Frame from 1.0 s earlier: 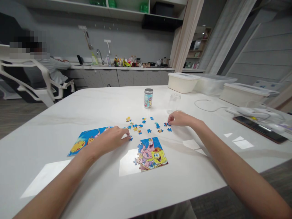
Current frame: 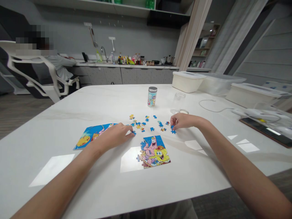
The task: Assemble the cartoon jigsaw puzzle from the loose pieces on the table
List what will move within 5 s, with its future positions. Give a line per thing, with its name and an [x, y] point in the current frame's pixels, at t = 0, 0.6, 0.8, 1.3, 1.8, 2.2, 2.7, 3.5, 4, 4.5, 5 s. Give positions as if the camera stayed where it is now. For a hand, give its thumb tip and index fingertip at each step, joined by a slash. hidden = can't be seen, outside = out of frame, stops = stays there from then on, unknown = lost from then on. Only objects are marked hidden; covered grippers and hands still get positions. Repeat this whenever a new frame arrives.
small blue jigsaw piece: [134, 133] [138, 131] [142, 130] [141, 136] [142, 139] [143, 138] [143, 139] [142, 138] [141, 136] [137, 134] [133, 132]
small dark blue jigsaw piece: [172, 127] [153, 129] [149, 132] hidden hidden hidden hidden [145, 141] [142, 142] [145, 128] hidden
left hand: [133, 133]/[131, 134] [138, 132]/[138, 133] [143, 131]/[142, 136] [142, 136]/[141, 139] [141, 138]/[140, 142] [141, 140]/[140, 141] [141, 140]/[140, 142] [142, 138]/[140, 141] [140, 134]/[139, 137] [142, 132]/[140, 132] [135, 169]/[138, 157]
right hand: [174, 129]/[172, 127] [153, 128]/[151, 129] [150, 132]/[149, 132] [149, 132]/[147, 134] [149, 138]/[149, 140] [149, 138]/[149, 140] [149, 138]/[148, 140] [149, 142]/[146, 145] [149, 140]/[146, 144] [146, 129]/[149, 135] [159, 166]/[147, 164]

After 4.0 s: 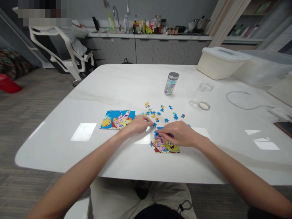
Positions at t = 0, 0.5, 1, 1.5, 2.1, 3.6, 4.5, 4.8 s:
small blue jigsaw piece: [155, 125] [151, 123] [148, 121] stops
small dark blue jigsaw piece: [156, 133] [160, 121] hidden hidden hidden hidden hidden [184, 113]
left hand: [155, 124]/[153, 127] [158, 125]/[155, 123] [149, 153]/[152, 144] [149, 154]/[152, 146] [149, 152]/[151, 143] [149, 150]/[154, 148] [150, 148]/[153, 144] [150, 149]/[153, 144]
right hand: [163, 132]/[160, 135] [162, 122]/[163, 127] [170, 156]/[159, 152] [167, 157]/[157, 153] [168, 156]/[158, 153] [168, 157]/[159, 153] [179, 143]/[173, 142] [188, 112]/[184, 116]

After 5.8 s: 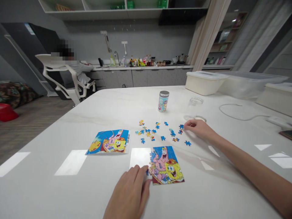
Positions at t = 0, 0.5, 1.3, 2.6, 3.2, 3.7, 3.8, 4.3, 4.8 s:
small dark blue jigsaw piece: [181, 127] [181, 127] [181, 127] [181, 128] [185, 126] [185, 128] [185, 128] [174, 134] [175, 135]
left hand: [147, 179]/[149, 169] [147, 180]/[148, 169] [148, 179]/[148, 170] [148, 180]/[148, 169] [149, 182]/[147, 169] [148, 183]/[146, 168] [149, 183]/[146, 168] [147, 181]/[145, 167] [143, 174]/[140, 162]
right hand: [185, 127]/[185, 129] [196, 128]/[203, 128] [196, 130]/[201, 128] [184, 130]/[179, 130] [188, 128]/[183, 126] [185, 130]/[180, 130] [184, 130]/[180, 130] [178, 137]/[173, 135] [177, 139]/[172, 137]

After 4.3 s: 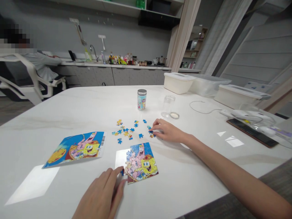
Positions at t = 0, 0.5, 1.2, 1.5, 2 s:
left hand: [122, 184]/[121, 169] [112, 177]/[112, 165] [112, 132]/[110, 138] [106, 138]/[102, 145] [105, 141]/[102, 147]

